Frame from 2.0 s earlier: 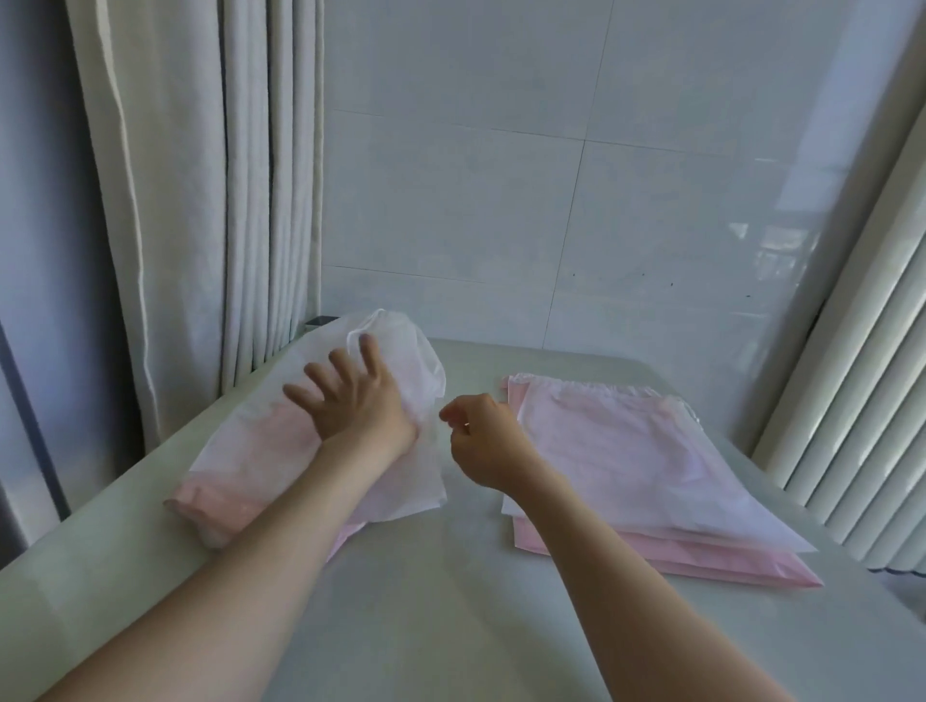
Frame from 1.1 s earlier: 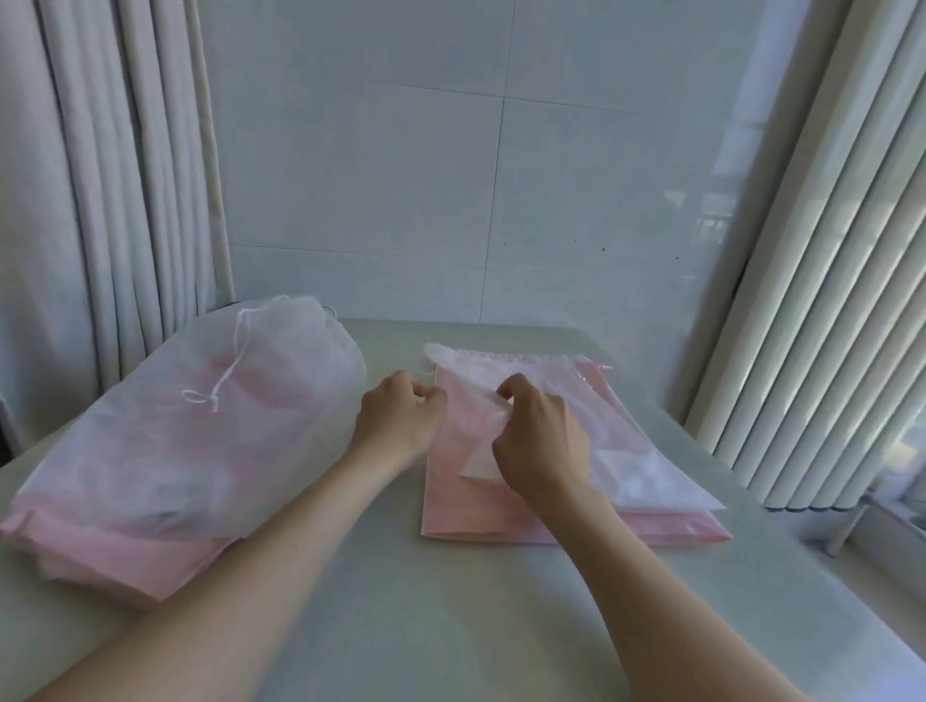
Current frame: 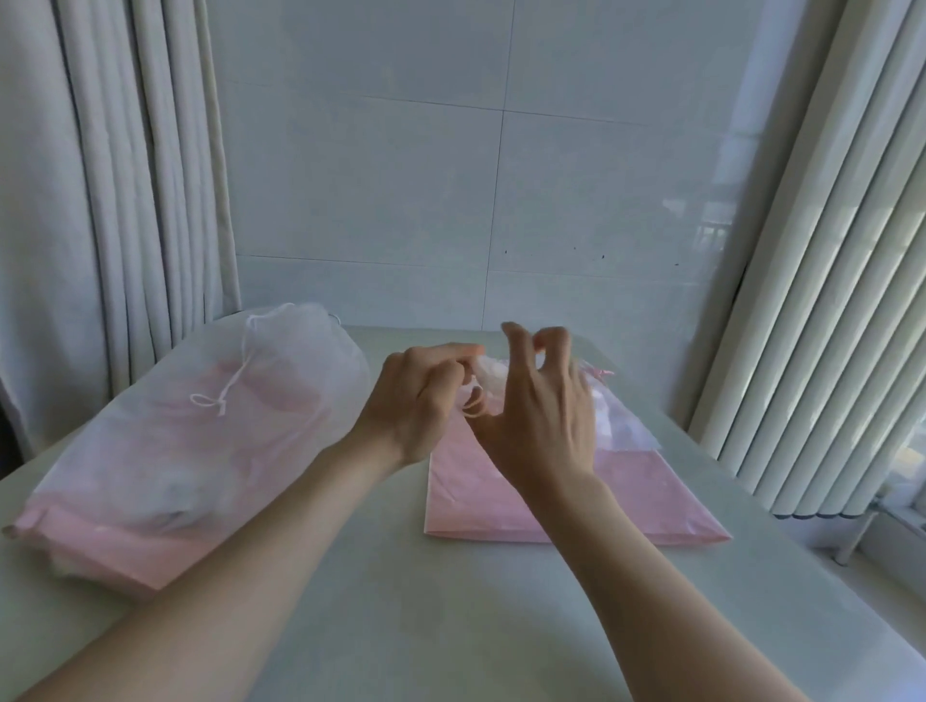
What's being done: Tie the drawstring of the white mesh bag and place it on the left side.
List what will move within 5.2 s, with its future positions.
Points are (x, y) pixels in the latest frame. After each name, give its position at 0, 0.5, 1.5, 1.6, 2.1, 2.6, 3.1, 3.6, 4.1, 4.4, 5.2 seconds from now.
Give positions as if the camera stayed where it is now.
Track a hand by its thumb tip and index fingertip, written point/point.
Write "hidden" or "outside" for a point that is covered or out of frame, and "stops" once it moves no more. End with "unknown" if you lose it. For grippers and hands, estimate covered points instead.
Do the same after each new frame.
white mesh drawstring bag: (557, 405) (561, 400) (452, 368) (449, 375) (450, 379) (433, 388) (437, 389) (437, 390) (439, 392) (439, 393) (433, 399)
left hand: (452, 358)/(471, 386) (438, 391)/(431, 350) (352, 346)/(351, 334) (366, 357)/(368, 351) (285, 386)/(276, 365) (310, 375)/(323, 370) (287, 397)/(287, 412) (326, 429)/(339, 417) (408, 420)/(382, 422) (398, 426)/(383, 425) (403, 408)/(380, 437)
right hand: (477, 399)/(511, 345) (519, 390)/(513, 361) (549, 396)/(531, 364) (547, 380)/(520, 358) (578, 398)/(538, 397) (617, 393)/(579, 388) (581, 416)/(574, 419) (582, 413)/(576, 406) (582, 419)/(562, 401) (567, 402)/(553, 391) (477, 408)/(510, 441)

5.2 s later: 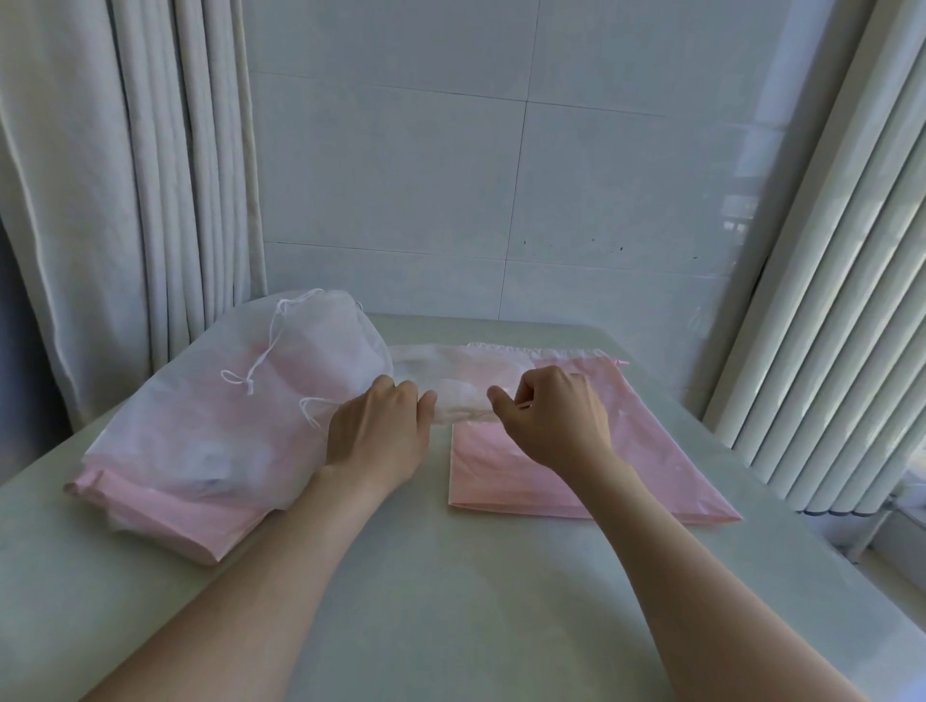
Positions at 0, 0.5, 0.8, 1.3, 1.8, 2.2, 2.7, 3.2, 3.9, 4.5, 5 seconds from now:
white mesh drawstring bag: (456, 381) (461, 383) (460, 381) (454, 382) (448, 381) (457, 387) (462, 397) (460, 402) (471, 410) (471, 414) (458, 416)
left hand: (429, 388)/(406, 415) (415, 378)/(393, 403) (373, 414)/(388, 399) (355, 416)/(381, 403) (401, 374)/(418, 361) (418, 402)/(444, 351) (435, 423)/(450, 355) (461, 434)/(471, 345) (466, 410)/(473, 405) (478, 432)/(487, 450) (469, 398)/(478, 423)
right hand: (499, 390)/(530, 421) (518, 381)/(549, 416) (526, 415)/(530, 425) (536, 398)/(530, 394) (492, 380)/(485, 372) (475, 403)/(466, 407) (478, 427)/(457, 433) (455, 412)/(440, 418) (520, 390)/(509, 383) (558, 357)/(537, 329) (506, 371)/(491, 363)

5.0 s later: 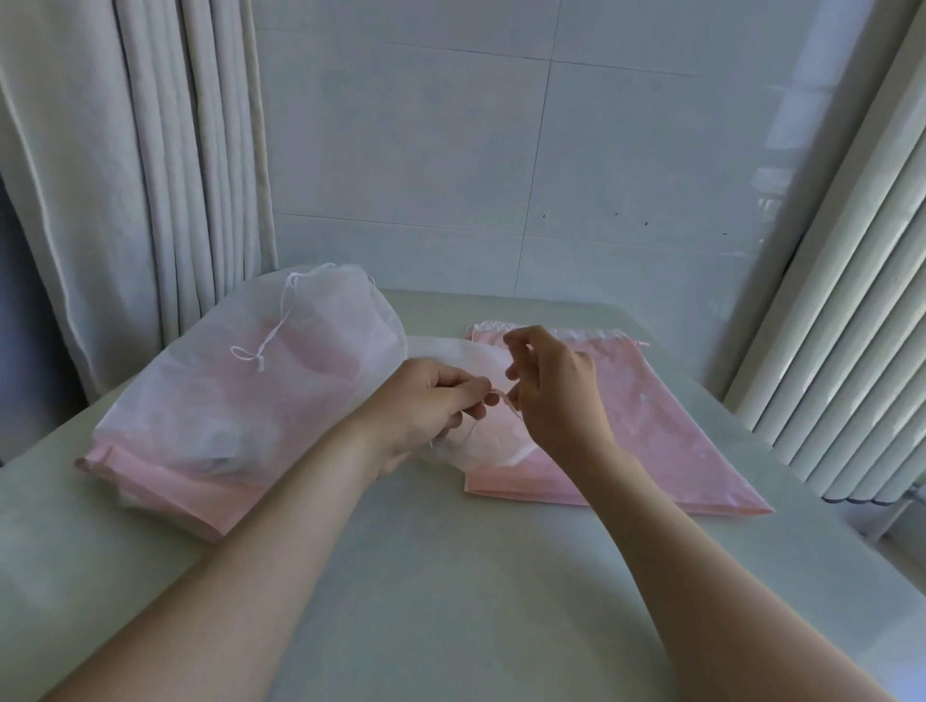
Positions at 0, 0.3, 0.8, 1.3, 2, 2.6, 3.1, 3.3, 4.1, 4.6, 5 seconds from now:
white mesh drawstring bag: (475, 398) (462, 392) (465, 381) (467, 369) (463, 362) (468, 365) (467, 372) (469, 368) (483, 372) (469, 376) (467, 376)
left hand: (486, 380)/(495, 406) (479, 371)/(490, 396) (458, 407)/(455, 369) (466, 375)/(469, 395) (464, 351)/(475, 416) (458, 375)/(455, 411) (480, 405)/(460, 435) (456, 416)/(454, 437) (448, 366)/(444, 395) (432, 395)/(444, 422) (431, 400)/(426, 414)
right hand: (526, 351)/(510, 343) (467, 396)/(471, 366) (497, 379)/(486, 386) (497, 360)/(481, 373) (507, 348)/(496, 367) (521, 359)/(518, 353) (531, 365)/(517, 378) (516, 354)/(535, 385) (565, 361)/(544, 371) (488, 411)/(482, 415) (504, 386)/(502, 395)

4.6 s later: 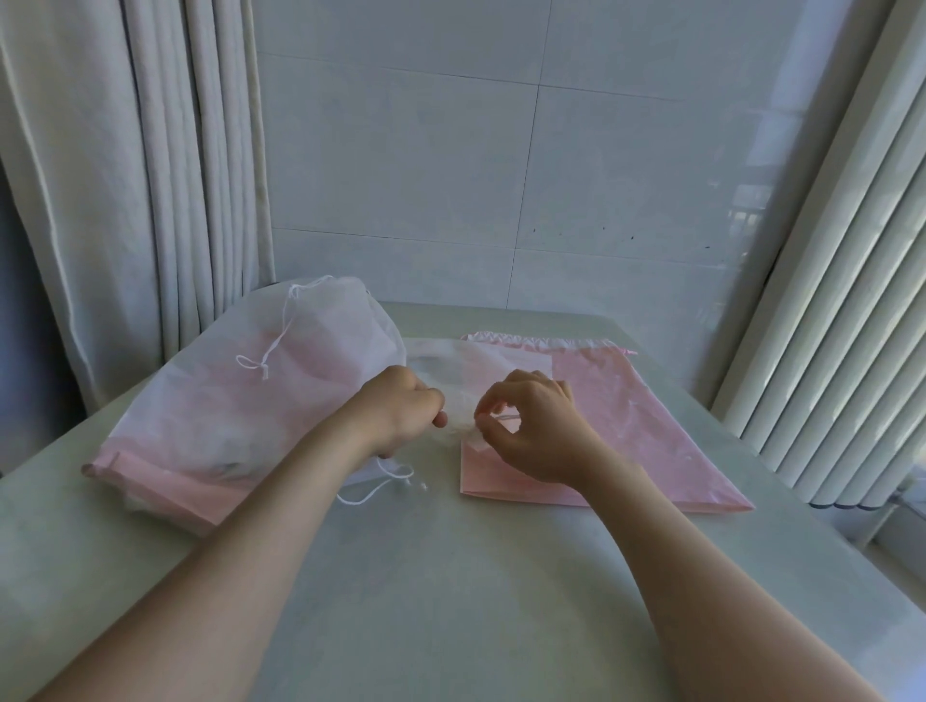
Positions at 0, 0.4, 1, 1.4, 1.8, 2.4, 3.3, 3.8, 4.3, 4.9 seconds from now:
white mesh drawstring bag: (463, 382) (462, 382) (462, 381) (474, 386) (484, 396) (474, 399) (477, 399) (476, 398) (470, 396) (464, 387)
left hand: (428, 401)/(440, 427) (427, 406)/(422, 419) (418, 321)/(425, 361) (442, 330)/(437, 362) (456, 365)/(465, 393) (468, 367)/(473, 399) (488, 426)/(493, 443) (503, 421)/(494, 451) (478, 389)/(481, 417) (466, 381)/(476, 402)
right hand: (482, 416)/(476, 420) (497, 392)/(495, 401) (522, 382)/(514, 384) (518, 395)/(493, 390) (549, 372)/(518, 356) (486, 384)/(491, 401) (527, 359)/(519, 341) (541, 356)/(519, 335) (487, 381)/(478, 371) (465, 397)/(467, 377)

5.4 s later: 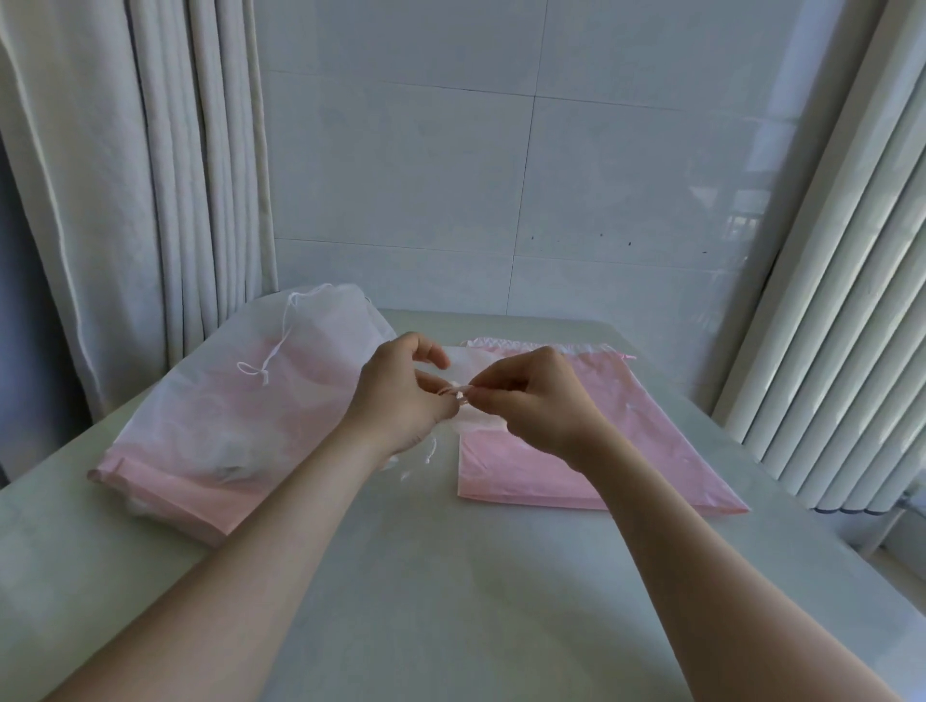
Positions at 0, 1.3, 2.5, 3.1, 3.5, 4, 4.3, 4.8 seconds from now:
white mesh drawstring bag: (466, 385) (469, 382) (491, 373) (595, 306) (507, 359) (340, 382) (264, 415) (265, 416)
left hand: (459, 404)/(450, 370) (431, 367)/(419, 363) (441, 400)/(426, 323) (500, 274)/(507, 309) (415, 260)/(415, 292) (285, 290)/(302, 239) (355, 370)/(341, 339) (361, 401)/(348, 351)
right hand: (474, 392)/(470, 398) (511, 387)/(501, 387) (556, 313)/(555, 325) (639, 330)/(686, 277) (589, 342)/(602, 320) (391, 356)/(409, 336) (387, 370)/(389, 375) (492, 417)/(492, 414)

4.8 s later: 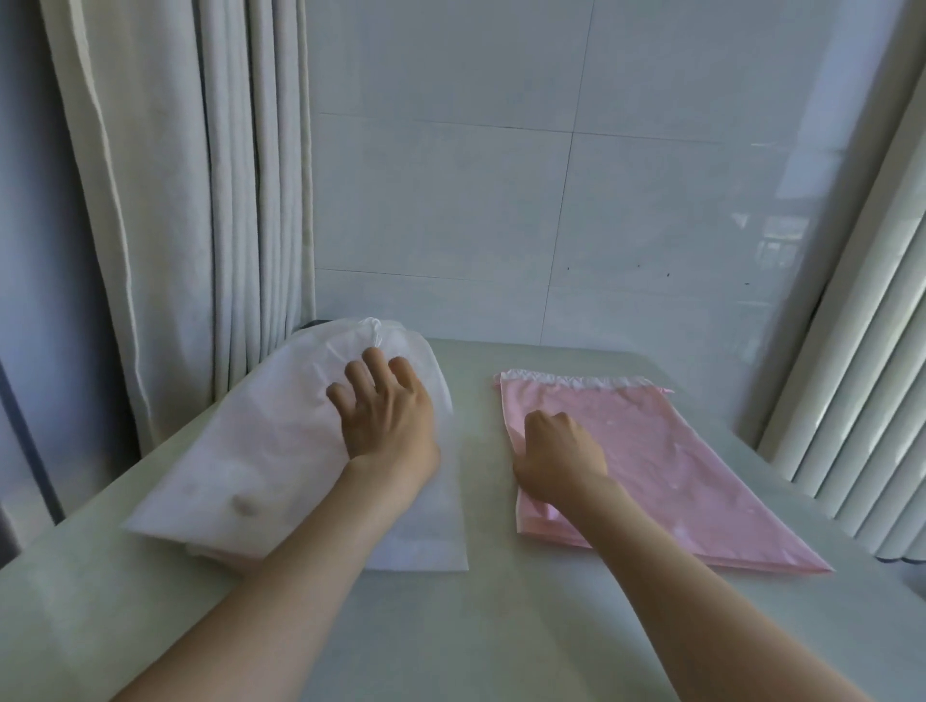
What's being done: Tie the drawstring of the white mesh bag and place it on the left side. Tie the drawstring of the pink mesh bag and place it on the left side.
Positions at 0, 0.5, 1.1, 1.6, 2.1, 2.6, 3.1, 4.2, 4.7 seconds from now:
pink mesh drawstring bag: (637, 470) (673, 461) (545, 396) (558, 399) (604, 428) (629, 410) (526, 396) (524, 402) (530, 413)
left hand: (407, 438)/(395, 387) (479, 420)/(470, 391) (441, 379)/(395, 283) (472, 389)/(491, 392) (552, 490)/(600, 480) (484, 407)/(481, 399) (453, 353)/(428, 379) (443, 384)/(436, 427) (368, 362)/(386, 377)
right hand: (539, 456)/(540, 454) (613, 429)/(608, 430) (605, 420)/(575, 407) (621, 421)/(609, 402) (547, 421)/(550, 434) (601, 383)/(582, 369) (558, 430)/(531, 411) (632, 384)/(618, 384) (658, 441)/(652, 436)

